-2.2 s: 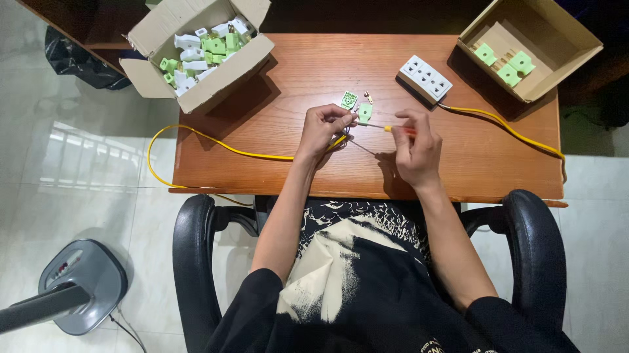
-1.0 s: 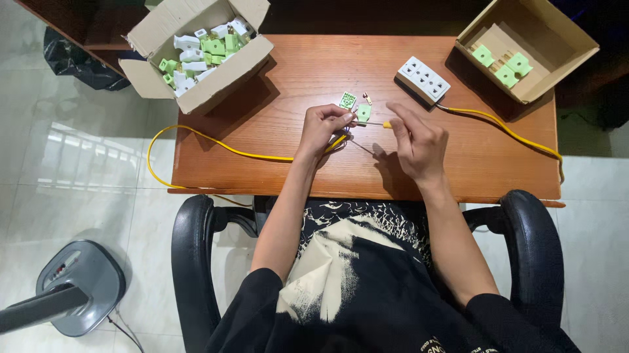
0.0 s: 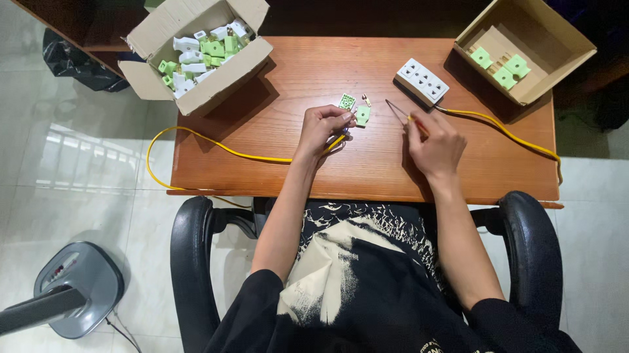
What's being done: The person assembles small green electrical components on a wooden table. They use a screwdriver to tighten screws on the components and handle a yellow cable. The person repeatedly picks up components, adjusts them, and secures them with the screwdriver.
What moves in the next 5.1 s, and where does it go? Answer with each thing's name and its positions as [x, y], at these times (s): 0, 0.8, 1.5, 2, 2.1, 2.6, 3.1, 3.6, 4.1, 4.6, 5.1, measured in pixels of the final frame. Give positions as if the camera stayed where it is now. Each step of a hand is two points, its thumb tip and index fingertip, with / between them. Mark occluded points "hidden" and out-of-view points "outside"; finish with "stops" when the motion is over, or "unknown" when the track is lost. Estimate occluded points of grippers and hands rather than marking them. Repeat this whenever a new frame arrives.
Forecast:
brass plug pin: [353, 121] [355, 116] [370, 118] [374, 99] [376, 92] [370, 95] stops
left hand: [352, 117]/[353, 114] [357, 129]/[357, 116] [359, 131]/[355, 113] [357, 123]/[355, 115] [358, 124]/[355, 116] [355, 121]/[350, 112] [353, 121]/[350, 115] [353, 122]/[350, 116] [354, 123]/[350, 117] [355, 123]/[351, 116] [352, 119]/[353, 115]
right hand: [408, 122]/[410, 115] [360, 113]/[354, 118] [372, 113]/[373, 116] [381, 98]/[379, 98] [385, 93]/[384, 93] [353, 121]/[351, 109] [361, 108]/[361, 108] [353, 113]/[354, 113] [356, 109]/[359, 114] [353, 118]/[356, 111] [356, 111]/[355, 107]

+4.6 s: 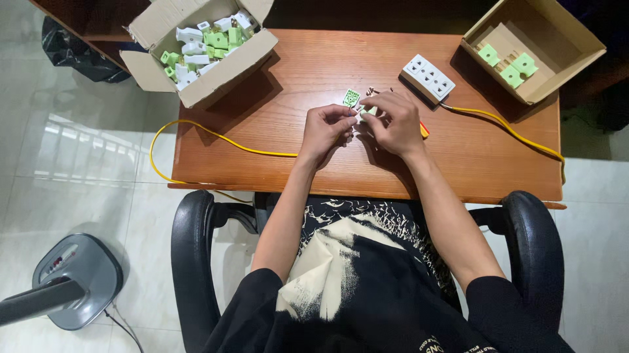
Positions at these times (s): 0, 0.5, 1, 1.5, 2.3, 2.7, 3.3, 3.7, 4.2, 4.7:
left hand: [359, 119]/[356, 112] [357, 115]/[358, 111] [361, 124]/[365, 119] [351, 112]/[353, 106] [330, 81]/[326, 79] [333, 81]/[326, 87] [327, 83]/[329, 82] [327, 82]/[323, 84] [321, 87]/[320, 86] [322, 87]/[318, 85]
right hand: [358, 114]/[361, 107] [362, 107]/[360, 104] [363, 113]/[362, 111] [389, 87]/[383, 97] [373, 118]/[372, 113] [373, 119]/[372, 116] stops

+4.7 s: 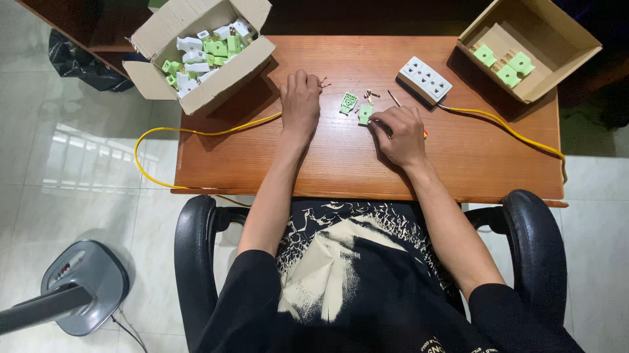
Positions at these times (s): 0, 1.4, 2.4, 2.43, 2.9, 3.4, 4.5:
yellow and red screwdriver: [396, 101] hidden [402, 104] [402, 103] [416, 123] [397, 129] [397, 128]
brass plug pin: [369, 98] hidden [351, 125] stops
left hand: [320, 90]/[315, 88] [330, 108]/[335, 95] [357, 124]/[351, 117] [358, 125]/[351, 118] [359, 129]/[353, 117] stops
right hand: [371, 123]/[371, 120] [369, 98]/[374, 97] [391, 116]/[392, 112] [394, 119]/[397, 112] [421, 119]/[413, 115] [403, 124]/[393, 125] [402, 123]/[392, 124]

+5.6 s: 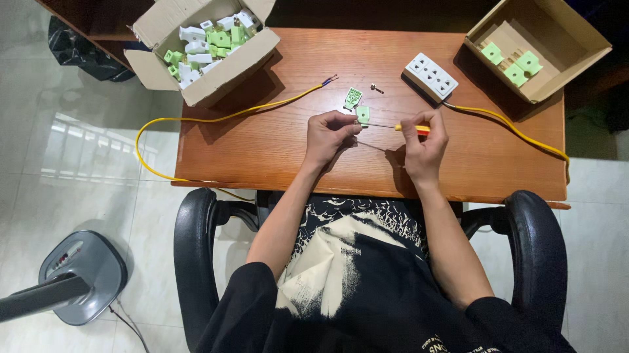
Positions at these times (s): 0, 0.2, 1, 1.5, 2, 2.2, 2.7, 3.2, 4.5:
yellow and red screwdriver: [400, 127] [399, 124] [398, 126] [398, 126] [399, 127] [414, 118] hidden hidden [425, 139]
ribbed green plug half: [353, 98] [353, 98] [353, 98] [353, 98] [353, 98] [353, 98] [353, 98] [353, 101] [331, 98]
brass plug pin: [359, 124] [358, 123] [357, 123] [358, 124] [358, 123] [352, 111] [375, 101] [371, 101] [361, 114]
left hand: [363, 128]/[357, 116] [363, 128]/[356, 117] [362, 129]/[356, 118] [361, 128]/[355, 117] [362, 127]/[356, 117] [355, 116]/[348, 106] [367, 108]/[362, 99] [364, 110]/[355, 77] [360, 115]/[359, 104]
right hand: [403, 116]/[412, 123] [402, 119]/[413, 120] [399, 121]/[408, 125] [394, 124]/[410, 125] [402, 120]/[402, 124] [417, 120]/[413, 112] [376, 111]/[373, 103] [374, 102]/[374, 103] [360, 127]/[359, 125]

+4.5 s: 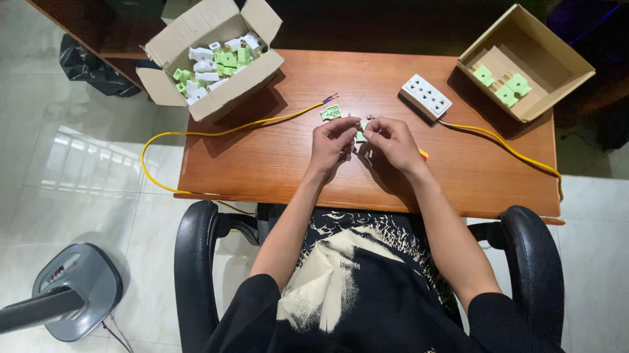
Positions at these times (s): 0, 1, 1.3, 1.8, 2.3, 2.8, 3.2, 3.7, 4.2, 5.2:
yellow and red screwdriver: [422, 153] [399, 138] [399, 138] [396, 139] [401, 137] stops
left hand: [359, 130]/[357, 119] [359, 134]/[357, 119] [360, 133]/[358, 123] [364, 138]/[362, 127] [363, 137]/[362, 126] [363, 138]/[361, 128] [364, 139]/[362, 129] [365, 140]/[362, 129] [367, 142]/[364, 131] [369, 146]/[364, 134]
right hand: [359, 140]/[357, 139] [397, 141]/[401, 137] [398, 140]/[402, 137] [395, 142]/[399, 137] [400, 139]/[405, 134] [402, 140]/[406, 134] [402, 140]/[406, 135] [402, 142]/[415, 132] [402, 140]/[419, 130] [401, 138]/[416, 139]

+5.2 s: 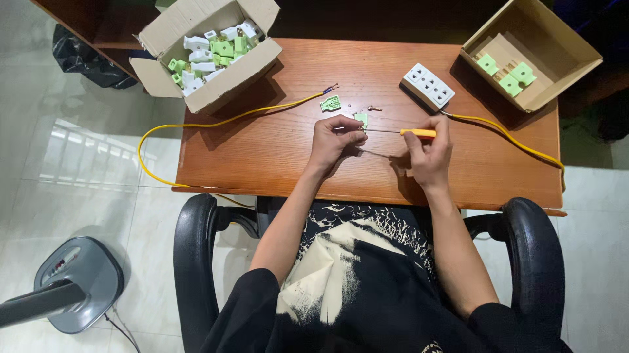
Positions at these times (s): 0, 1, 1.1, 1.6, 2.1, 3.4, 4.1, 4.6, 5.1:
yellow and red screwdriver: [404, 131] [403, 133] [402, 134] [403, 136] [412, 131] [419, 139] stops
ribbed green plug half: [330, 103] [330, 103] [330, 103] [330, 103] [330, 103] [347, 138] stops
brass plug pin: [374, 109] [374, 109] [374, 109] [374, 109] [374, 109] [374, 109] [374, 109] [367, 125] [360, 141]
left hand: [369, 138]/[364, 126] [368, 138]/[362, 125] [368, 138]/[363, 126] [369, 138]/[363, 126] [365, 134]/[357, 122] [345, 144]/[347, 126] [339, 147]/[354, 139] [345, 147]/[349, 131] [346, 146]/[348, 131]
right hand: [403, 130]/[417, 131] [398, 132]/[412, 133] [404, 126]/[412, 134] [399, 133]/[410, 135] [411, 137]/[417, 128] [366, 131]/[364, 129] [369, 129]/[370, 130] [375, 123]/[375, 120] [367, 138]/[361, 141]

